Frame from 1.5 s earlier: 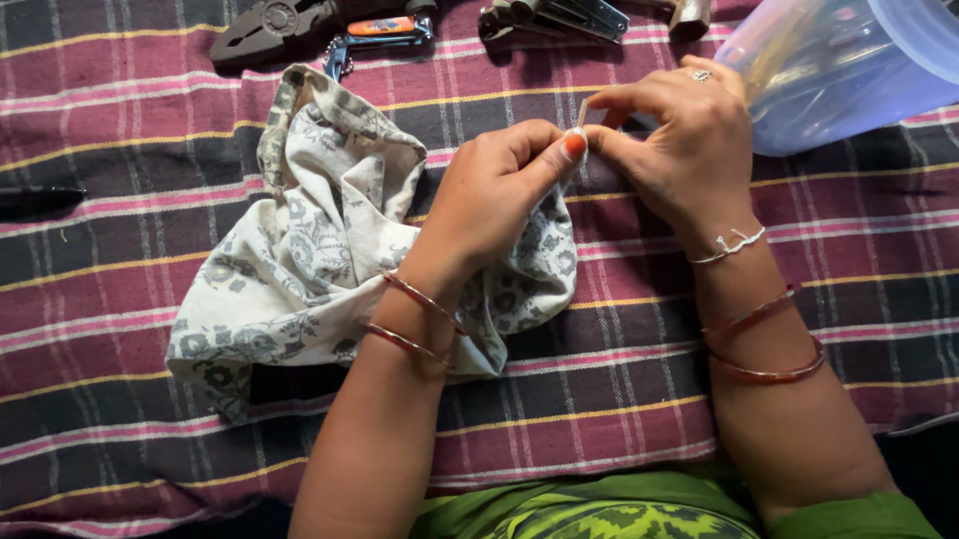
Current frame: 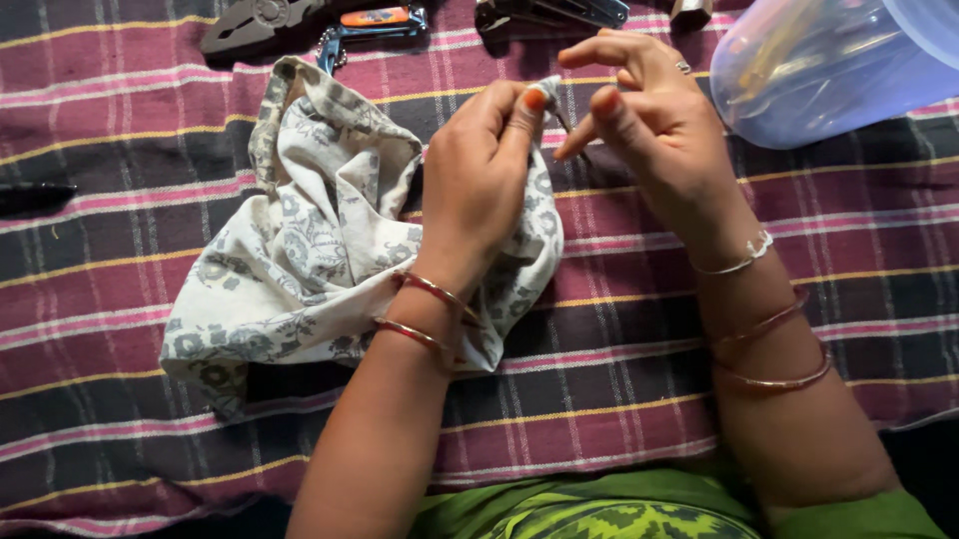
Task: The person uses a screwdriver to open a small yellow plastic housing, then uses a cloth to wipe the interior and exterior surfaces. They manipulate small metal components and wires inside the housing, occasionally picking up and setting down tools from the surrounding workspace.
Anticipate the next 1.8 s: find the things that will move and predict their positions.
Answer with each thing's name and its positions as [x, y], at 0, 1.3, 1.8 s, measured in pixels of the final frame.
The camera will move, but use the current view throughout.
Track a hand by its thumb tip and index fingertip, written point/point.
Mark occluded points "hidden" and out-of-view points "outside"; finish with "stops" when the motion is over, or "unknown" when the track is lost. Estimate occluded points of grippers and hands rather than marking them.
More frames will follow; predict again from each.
small thin metal tool: [568, 133] [591, 174] [611, 92]
left hand: [535, 91]/[533, 113] [562, 127]/[587, 117] [551, 110]/[582, 128]
right hand: [610, 105]/[566, 145] [685, 133]/[559, 185] [678, 85]/[591, 111]

